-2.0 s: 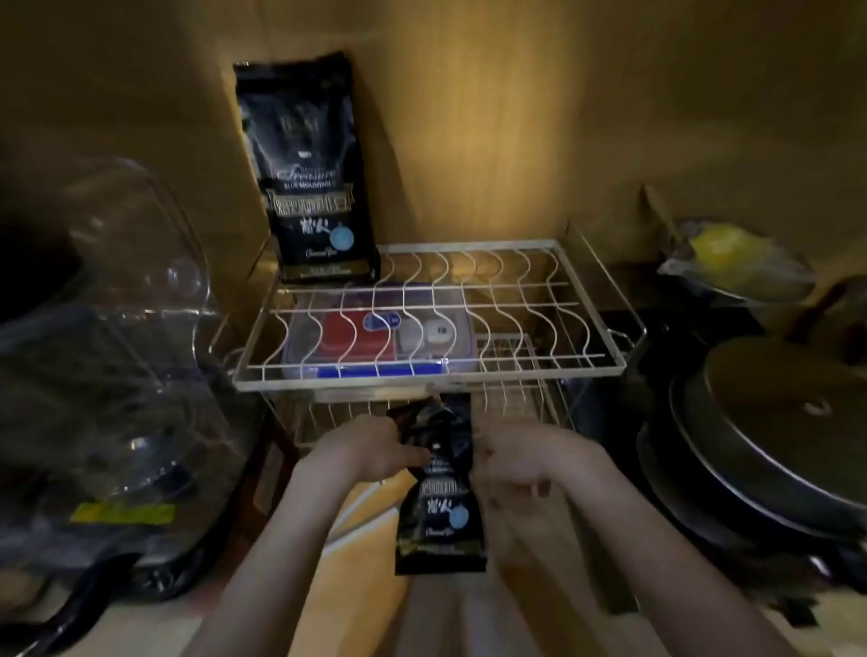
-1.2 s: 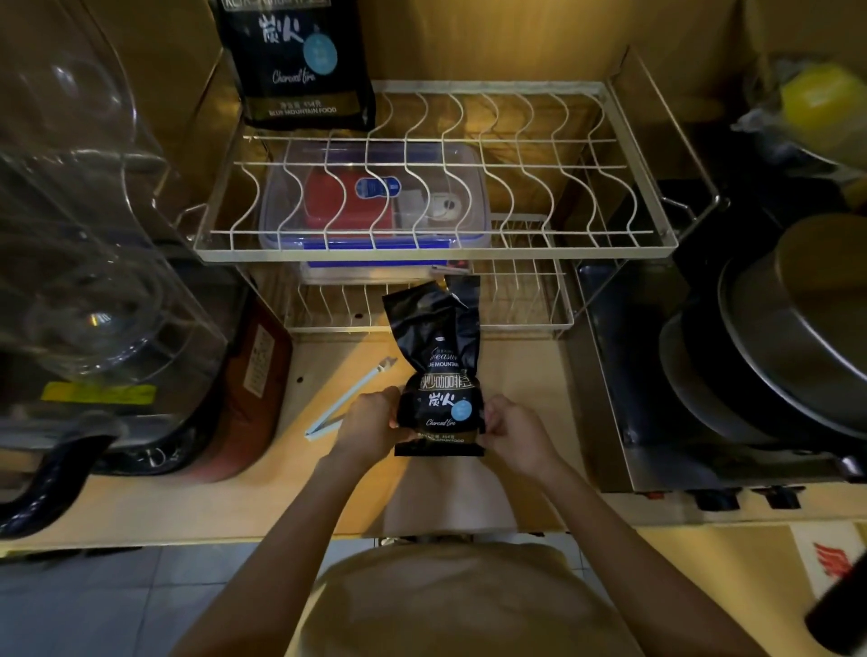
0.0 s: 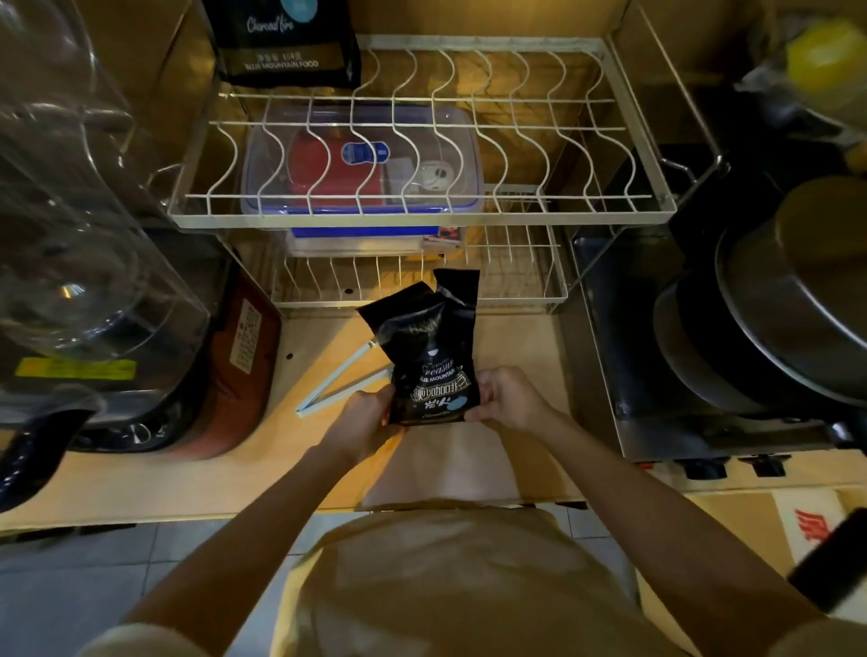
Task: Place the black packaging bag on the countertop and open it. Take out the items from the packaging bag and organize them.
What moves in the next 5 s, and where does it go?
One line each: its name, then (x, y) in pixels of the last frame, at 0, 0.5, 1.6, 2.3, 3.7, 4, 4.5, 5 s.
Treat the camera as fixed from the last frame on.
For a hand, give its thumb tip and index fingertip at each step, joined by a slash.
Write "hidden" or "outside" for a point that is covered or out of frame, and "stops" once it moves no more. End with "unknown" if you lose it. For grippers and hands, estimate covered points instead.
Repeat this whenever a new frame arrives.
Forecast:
black coffee bag: (432, 354) (446, 384) (445, 395) (451, 384) (442, 358) (450, 357) (474, 375) (478, 367)
left hand: (403, 425)/(399, 401) (469, 371)/(468, 355) (471, 359)/(474, 358) (481, 393)/(485, 391) (407, 428)/(394, 427) (413, 431)/(397, 433) (424, 416)/(410, 416) (417, 415)/(406, 413)
right hand: (467, 424)/(477, 409) (468, 419)/(466, 396) (455, 436)/(454, 427) (472, 399)/(462, 397) (482, 414)/(484, 405) (489, 402)/(503, 402) (469, 348)/(461, 355) (457, 344)/(452, 341)

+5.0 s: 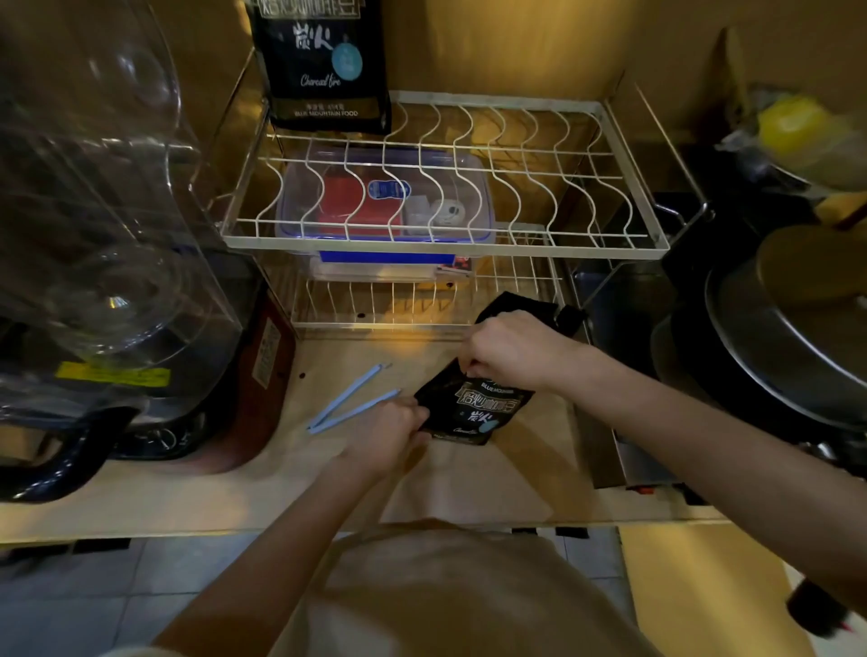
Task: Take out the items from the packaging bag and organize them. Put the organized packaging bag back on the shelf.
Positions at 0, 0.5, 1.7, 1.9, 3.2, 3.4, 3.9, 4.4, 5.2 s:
black coffee bag: (488, 386) (493, 374) (481, 391) (470, 392) (476, 387) (473, 387) (462, 381) (445, 383) (444, 380)
left hand: (428, 431)/(417, 430) (430, 423)/(427, 415) (410, 438)/(423, 429) (408, 442)/(421, 433) (426, 443)/(411, 439) (439, 416)/(414, 373) (439, 371)/(436, 377) (447, 376)/(435, 351) (408, 334)/(396, 304)
right hand: (470, 362)/(465, 360) (502, 335)/(498, 332) (456, 366)/(469, 343) (467, 337)/(454, 334) (451, 356)/(440, 345) (448, 358)/(436, 346) (488, 351)/(484, 342) (473, 387)/(472, 367) (496, 352)/(507, 331)

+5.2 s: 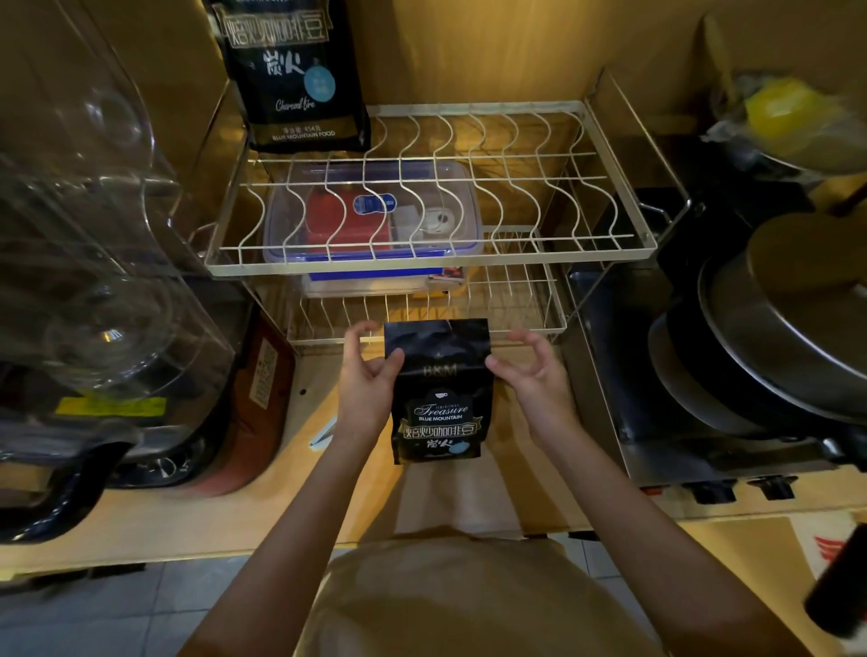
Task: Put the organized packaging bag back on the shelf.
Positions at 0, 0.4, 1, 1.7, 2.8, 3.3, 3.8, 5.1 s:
black coffee bag: (439, 393) (439, 410) (440, 408) (440, 403) (442, 409) (441, 413) (441, 421) (447, 434)
light blue sealing clip: (322, 436) (322, 436) (322, 436) (348, 400) (428, 348) (438, 353) (456, 361) (476, 377)
left hand: (400, 349)/(385, 319) (414, 389)/(415, 374) (410, 377)/(414, 360) (329, 445)/(328, 438) (402, 377)/(409, 337) (413, 378)/(421, 353) (417, 398)/(431, 358) (468, 392)/(468, 381)
right hand: (489, 361)/(499, 339) (476, 389)/(470, 370) (473, 370)/(471, 368) (474, 363)/(467, 364) (479, 370)/(471, 363) (480, 377)/(472, 366) (490, 394)/(482, 372) (480, 454)/(478, 391)

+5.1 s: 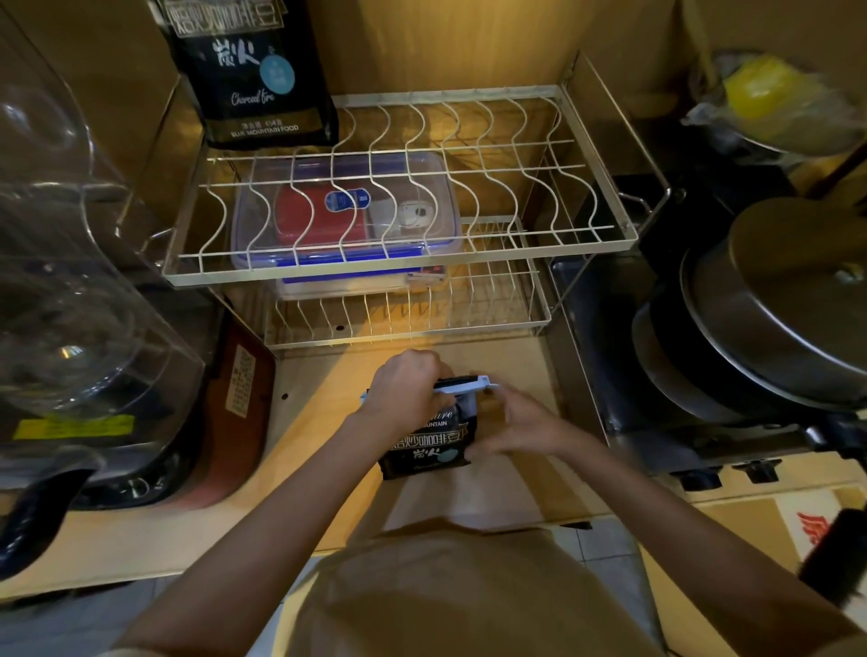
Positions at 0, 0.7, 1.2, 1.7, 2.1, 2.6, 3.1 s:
black coffee bag: (432, 435) (424, 424) (430, 309) outside outside (399, 14) (400, 3)
light blue sealing clip: (450, 389) (427, 388) (447, 233) outside outside outside outside
left hand: (452, 392)/(451, 380) (401, 480)/(394, 423) (385, 393)/(394, 318) (375, 41)/outside (380, 23)/outside (389, 73)/outside (419, 11)/outside
right hand: (466, 454)/(463, 389) (456, 462)/(448, 414) (472, 370)/(458, 302) (499, 47)/outside (448, 26)/outside (431, 79)/(447, 29) (453, 36)/(466, 4)

